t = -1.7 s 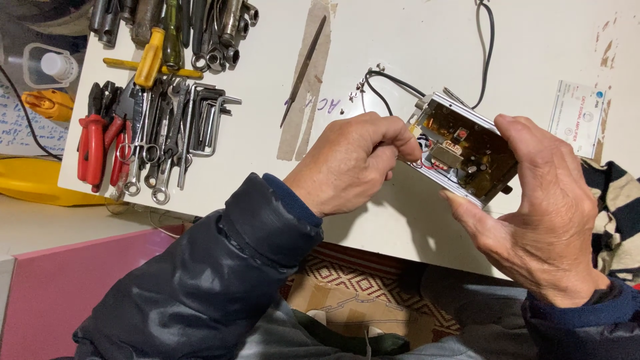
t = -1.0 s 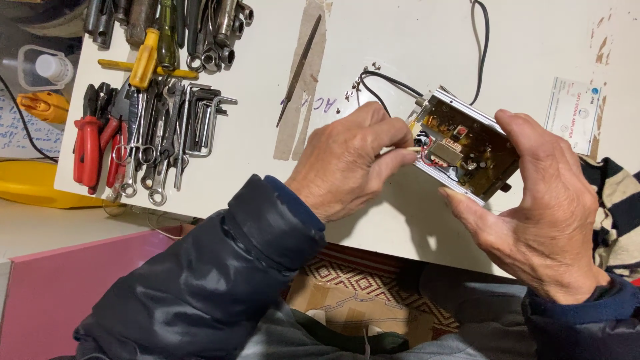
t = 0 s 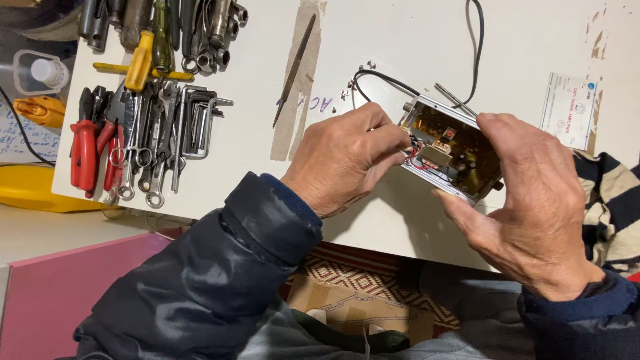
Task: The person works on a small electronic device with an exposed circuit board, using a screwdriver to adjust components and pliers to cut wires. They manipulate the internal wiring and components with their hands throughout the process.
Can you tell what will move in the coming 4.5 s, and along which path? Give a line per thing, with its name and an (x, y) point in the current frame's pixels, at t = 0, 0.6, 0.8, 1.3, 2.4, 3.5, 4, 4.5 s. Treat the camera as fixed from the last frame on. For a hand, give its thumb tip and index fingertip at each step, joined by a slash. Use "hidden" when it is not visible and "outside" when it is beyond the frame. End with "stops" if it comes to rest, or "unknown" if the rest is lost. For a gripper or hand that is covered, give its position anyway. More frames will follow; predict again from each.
small metal electronic device with exposed circuit board: (453, 151) (451, 145) (449, 146) (442, 153) (424, 171) (413, 161) stops
left hand: (397, 153)/(397, 150) (387, 148)/(386, 149) (387, 150)/(386, 149) (403, 158)/(399, 155) (391, 167)/(396, 160) (387, 167)/(395, 166) (387, 170)/(398, 170) (384, 165)/(398, 153)
right hand: (447, 190)/(483, 117) (442, 188)/(487, 117) (437, 188)/(484, 118) (424, 188)/(465, 124) (406, 194)/(423, 150) (390, 175)/(401, 174) (413, 173)/(419, 182) (403, 176)/(412, 156)

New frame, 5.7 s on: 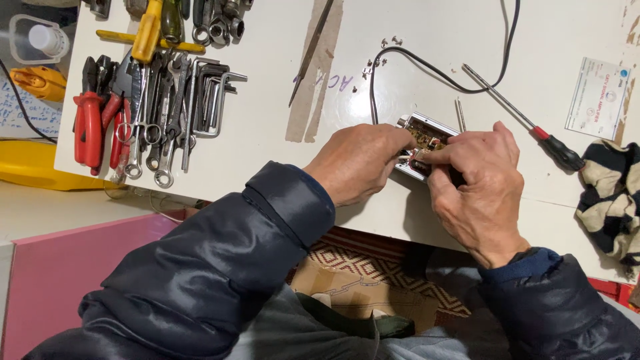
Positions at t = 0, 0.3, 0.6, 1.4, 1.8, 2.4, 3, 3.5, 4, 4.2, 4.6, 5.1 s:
left hand: (390, 157)/(399, 154) (396, 154)/(408, 145) (405, 160)/(410, 145) (399, 161)/(405, 151) (401, 164)/(409, 151) (412, 166)/(410, 166) (405, 158)/(404, 169) (405, 162)/(402, 167) (405, 179)/(408, 176) (396, 159)/(408, 156) (394, 148)/(400, 150) (391, 147)/(401, 144)
right hand: (440, 171)/(426, 162) (424, 165)/(415, 158) (411, 163)/(414, 161) (434, 162)/(434, 163) (437, 165)/(437, 164) (439, 164)/(430, 155) (436, 166)/(434, 164) (437, 169)/(437, 165) (440, 181)/(441, 175) (438, 195)/(432, 180) (440, 200)/(432, 187) (427, 192)/(435, 187)

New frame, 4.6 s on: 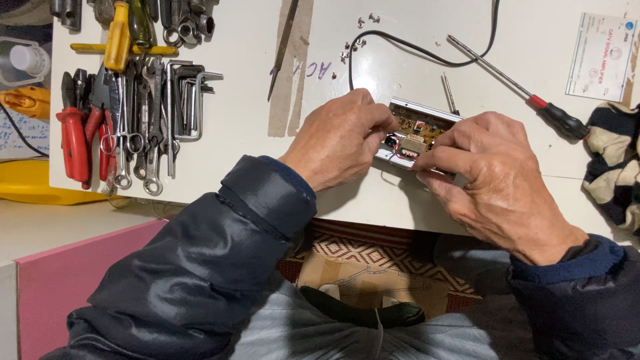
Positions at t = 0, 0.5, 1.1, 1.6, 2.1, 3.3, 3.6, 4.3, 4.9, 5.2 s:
small metal electronic device with exposed circuit board: (422, 136) (422, 134) (424, 133) (423, 132) (416, 122) (427, 137) (432, 116) (432, 116) (432, 116) (433, 132)
red-handled insulated cutting pliers: (73, 120) (73, 120) (73, 120) (73, 120) (73, 120) (113, 103) (40, 89) (407, 164) (427, 199) (433, 186)
left hand: (377, 132)/(384, 134) (374, 131)/(385, 128) (393, 144)/(394, 139) (395, 152)/(391, 153) (384, 148)/(391, 150) (112, 119)/(98, 134) (43, 105)/(32, 120) (395, 206)/(387, 212) (391, 131)/(393, 122) (398, 146)/(401, 135)
right hand: (429, 183)/(419, 170) (414, 176)/(422, 170) (426, 156)/(433, 154) (426, 153)/(430, 152) (416, 162)/(418, 145) (412, 147)/(409, 122) (360, 163)/(357, 141) (355, 247)/(381, 159) (408, 234)/(436, 209) (413, 220)/(438, 195)

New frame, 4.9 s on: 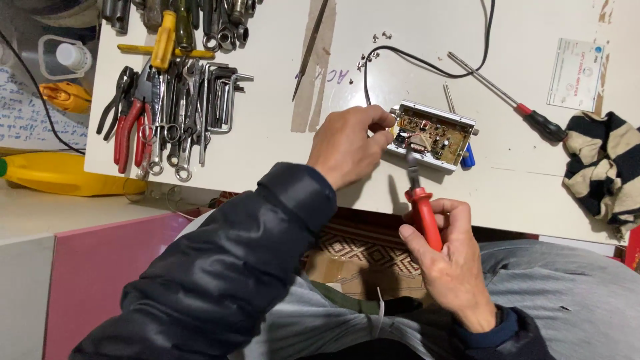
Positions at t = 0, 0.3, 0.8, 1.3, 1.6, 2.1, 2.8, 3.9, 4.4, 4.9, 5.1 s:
small metal electronic device with exposed circuit board: (432, 136) (424, 140) (426, 142) (424, 141) (425, 142) (425, 142) (419, 142) (429, 141) stops
red-handled insulated cutting pliers: (420, 200) (425, 188) (442, 185) (435, 189) (435, 191) (432, 190) (449, 190) (484, 179) (432, 198) (435, 189) (435, 191)
left hand: (387, 137)/(388, 128) (393, 150)/(395, 140) (395, 152)/(397, 147) (394, 139)/(392, 138) (395, 146)/(393, 145) (396, 155)/(399, 154) (366, 139)/(372, 138) (403, 146)/(400, 138) (409, 146)/(407, 146) (410, 150)/(412, 150) (412, 150)/(410, 148)
right hand: (402, 231)/(428, 209) (407, 218)/(430, 196) (424, 206)/(424, 210) (420, 211)/(415, 206) (417, 213)/(412, 208) (417, 212)/(412, 208) (433, 210)/(439, 210) (456, 196)/(459, 200) (418, 225)/(423, 214) (416, 211)/(424, 205) (416, 213)/(422, 206)

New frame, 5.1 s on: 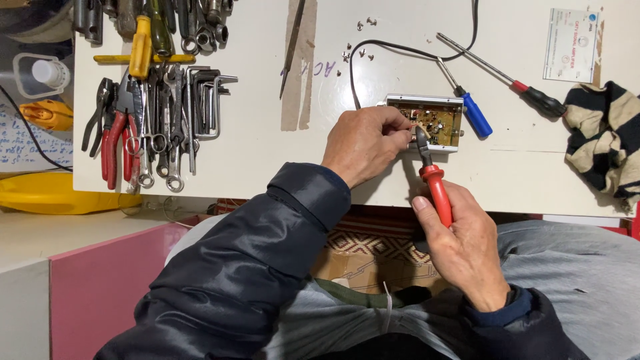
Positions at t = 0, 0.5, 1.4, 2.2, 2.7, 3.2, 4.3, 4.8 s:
red-handled insulated cutting pliers: (433, 177) (433, 179) (439, 175) (439, 177) (442, 178) (439, 178) (516, 147) (521, 138)
right hand: (416, 201)/(421, 193) (424, 193)/(416, 197) (431, 197)/(430, 204) (465, 187)/(438, 197) (438, 206)/(436, 192) (436, 201)/(429, 193) (501, 161)/(511, 168) (467, 147)/(477, 125)

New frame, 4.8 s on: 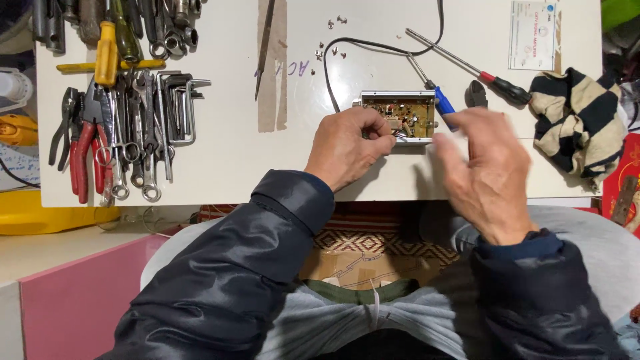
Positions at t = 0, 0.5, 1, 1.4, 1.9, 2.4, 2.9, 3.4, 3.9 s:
right hand: (442, 138)/(449, 116) (410, 142)/(406, 142) (405, 145)/(399, 144) (404, 144)/(400, 148) (402, 144)/(398, 145) (404, 140)/(399, 139) (403, 145)/(400, 142) (402, 141)/(399, 139) (407, 138)/(400, 140)

